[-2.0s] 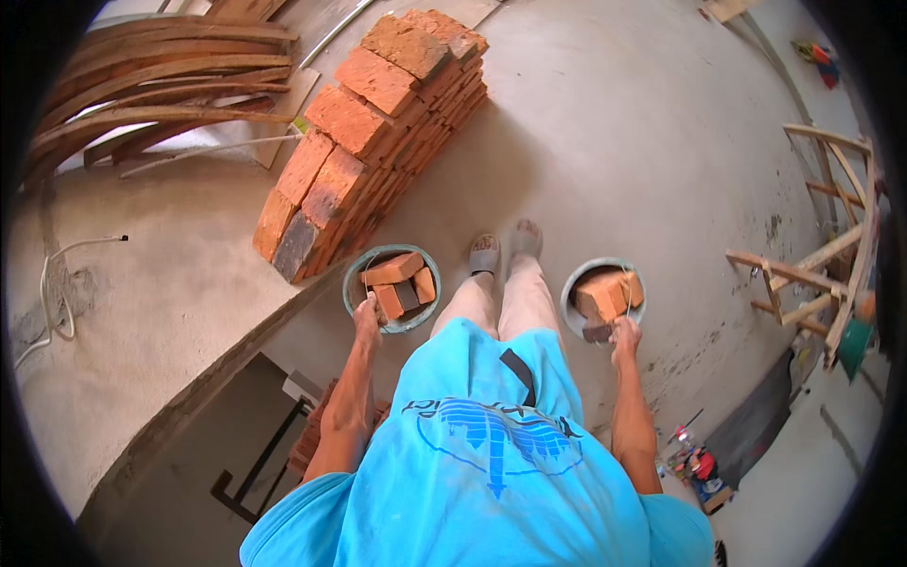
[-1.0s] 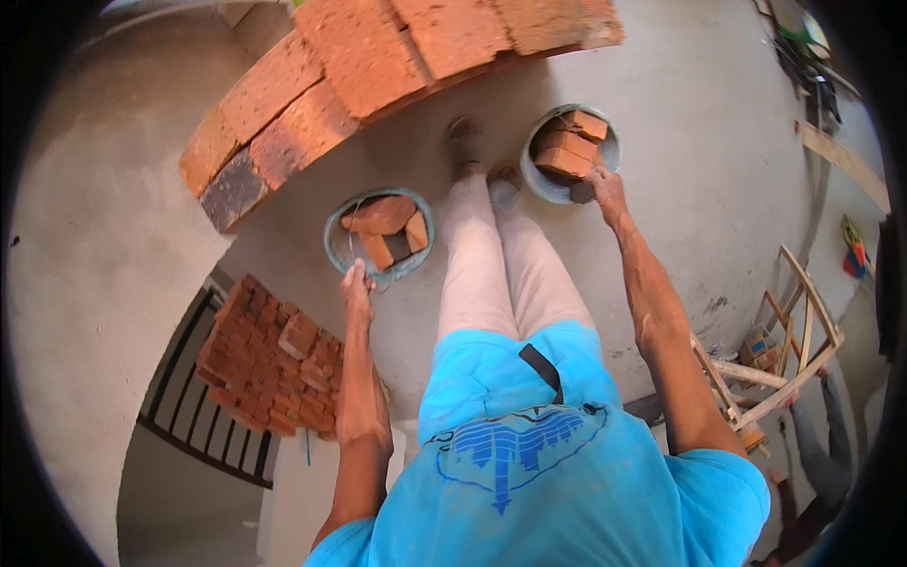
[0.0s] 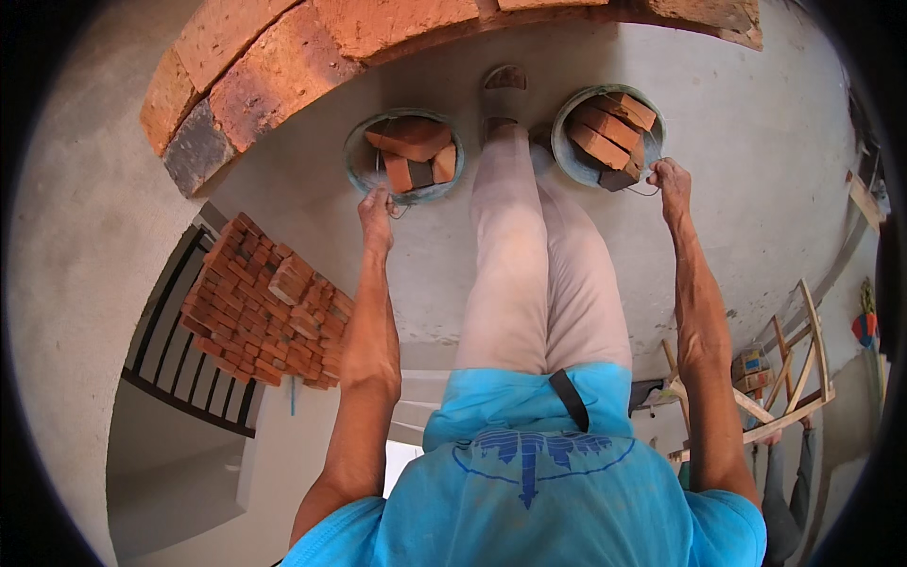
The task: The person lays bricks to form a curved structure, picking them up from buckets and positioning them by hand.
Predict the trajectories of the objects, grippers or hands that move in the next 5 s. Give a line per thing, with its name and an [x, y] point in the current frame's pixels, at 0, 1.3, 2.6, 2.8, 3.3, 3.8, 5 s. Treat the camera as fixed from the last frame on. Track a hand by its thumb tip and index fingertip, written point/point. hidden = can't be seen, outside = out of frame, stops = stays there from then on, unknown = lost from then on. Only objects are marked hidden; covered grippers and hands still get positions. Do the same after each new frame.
pinkish-red brick: [410, 137] [396, 152] [176, 131] [184, 69] [256, 30] [217, 19] [217, 19]
bright orange brick: [398, 173] hidden [377, 164] stops
dark purple-grey brick: [421, 173] hidden [399, 159] stops
orange-brown brick with pale edge: [445, 163] hidden [421, 162] stops
left hand: [383, 185]/[390, 192] [394, 141]/[391, 154] [222, 197]/[238, 161] [218, 124]/[232, 94] [273, 93]/[286, 67] [220, 61]/[182, 60] unknown
right hand: [660, 163]/[650, 168] [628, 307]/[623, 300] [627, 238]/[619, 223] [633, 268]/[628, 259] [612, 269]/[606, 260] [608, 260]/[600, 249] unknown

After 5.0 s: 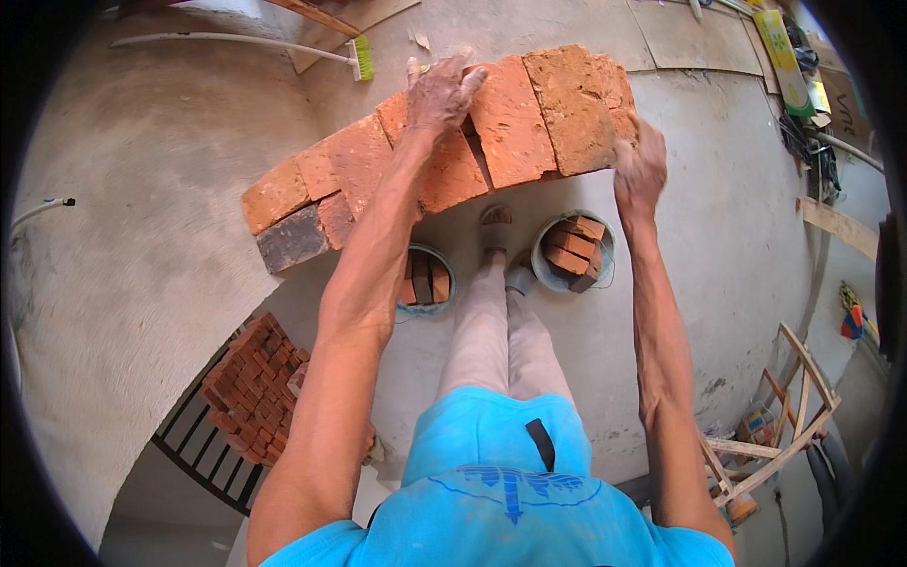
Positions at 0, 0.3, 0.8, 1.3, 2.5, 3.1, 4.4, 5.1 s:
pinkish-red brick: [364, 163] [364, 163] [364, 163] [364, 163] [364, 163] [367, 162] [371, 152] [380, 173]
left hand: [485, 73]/[466, 65] [489, 84]/[466, 70] [484, 82]/[472, 79] [424, 72]/[412, 64] [506, 212]/[470, 137] [425, 170]/[346, 152] [408, 160]/[336, 152] [397, 141]/[339, 136]
right hand: [622, 138]/[631, 114] [590, 114]/[604, 88] [590, 115]/[603, 87] [592, 114]/[600, 86] [592, 114]/[600, 84] [594, 112]/[602, 85] [593, 108]/[602, 85] [570, 278]/[564, 260]

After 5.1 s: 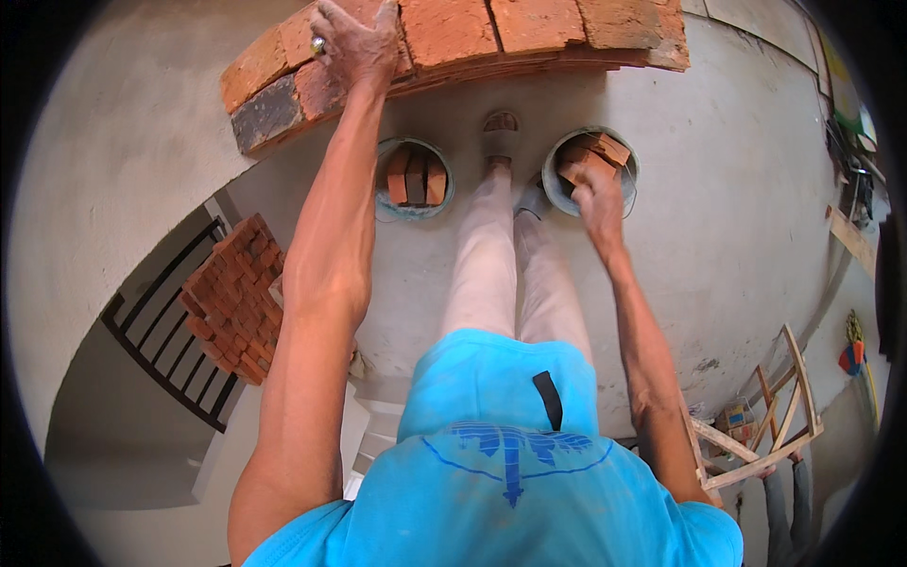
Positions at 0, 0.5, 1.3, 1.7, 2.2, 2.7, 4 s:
bright orange brick: [398, 176] [402, 174] [406, 173] [403, 172] [400, 206] [292, 170] [327, 48]
left hand: [392, 6]/[326, 2] [378, 109]/[336, 97] [398, 175]/[400, 197] [397, 176]/[397, 202] [382, 227]/[379, 238] [260, 234]/[268, 208] [350, 20]/[299, 5]
right hand: [585, 189]/[580, 167] [616, 284]/[612, 284] [631, 359]/[624, 359] [631, 354]/[624, 355] [624, 328]/[616, 321] [614, 299]/[607, 290] [441, 7]/outside

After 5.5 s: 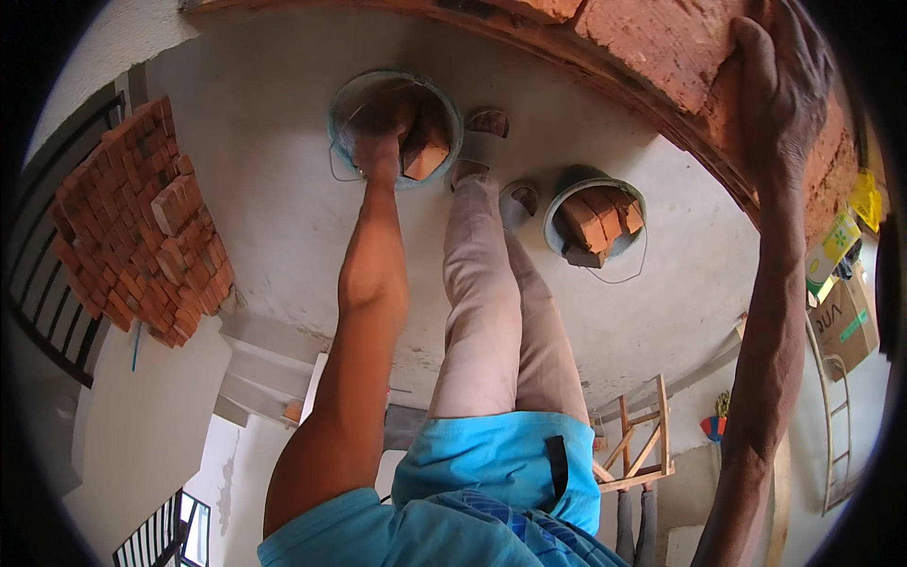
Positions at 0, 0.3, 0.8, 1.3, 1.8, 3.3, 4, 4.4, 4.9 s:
dark purple-grey brick: [404, 125] [405, 172] [206, 253] hidden hidden hidden hidden hidden hidden
orange-brown brick with pale edge: [427, 149] [427, 149] [427, 149] [427, 149] [427, 149] [415, 146] [165, 226] hidden hidden
left hand: [402, 124]/[377, 135] [390, 195]/[358, 195] [198, 394]/[184, 291] unknown

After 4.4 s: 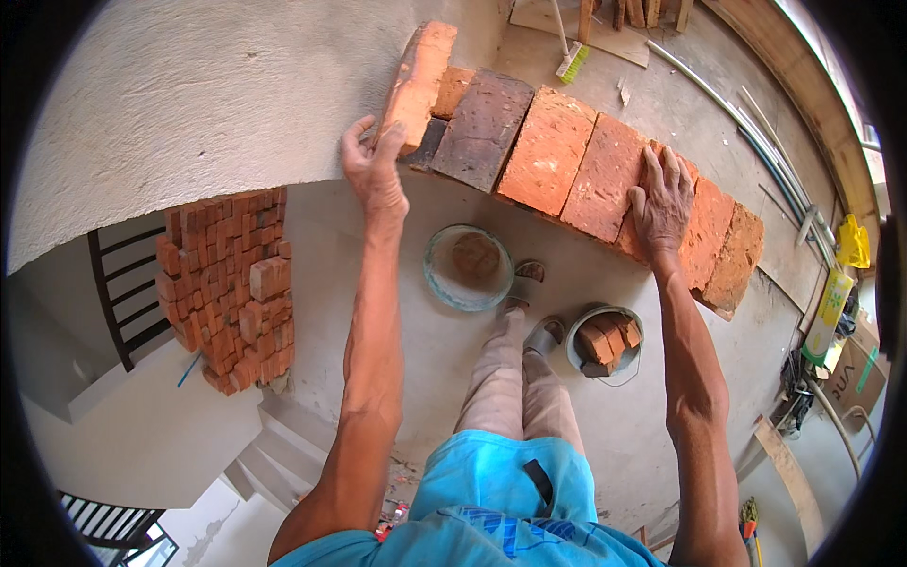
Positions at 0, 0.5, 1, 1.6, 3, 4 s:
orange-brown brick with pale edge: [417, 88] [430, 100] [428, 109] [438, 105] stops
left hand: [399, 125]/[379, 117] [433, 132]/[395, 120] [447, 162]/[431, 166] [443, 125]/[397, 111] [461, 163]/[460, 187] [673, 205]/[675, 153]

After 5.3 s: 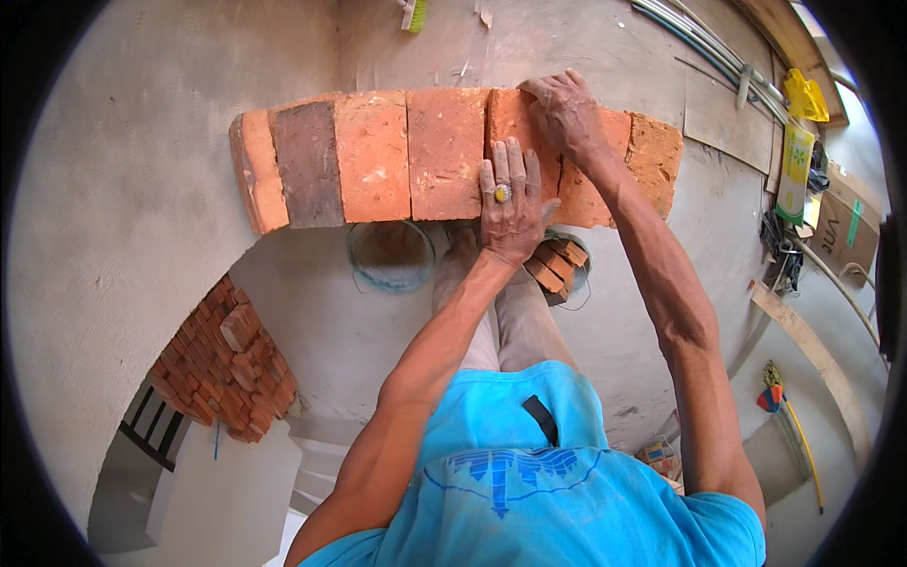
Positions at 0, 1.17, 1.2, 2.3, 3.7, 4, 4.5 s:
pinkish-red brick: [446, 153] [451, 154] [450, 154] [446, 191] stops
rough orange brick: [524, 149] [516, 193] stops
left hand: [555, 204]/[529, 151] [457, 204]/[463, 213] [455, 206]/[461, 214] [311, 211]/[314, 214] [259, 205]/[281, 206] [271, 218]/[281, 223] [275, 217]/[295, 210]
right hand: [536, 100]/[526, 86] [458, 93]/[451, 78] [457, 93]/[448, 77] [327, 99]/[323, 92] [317, 104]/[295, 93] [322, 103]/[303, 82] [292, 117]/[283, 106]

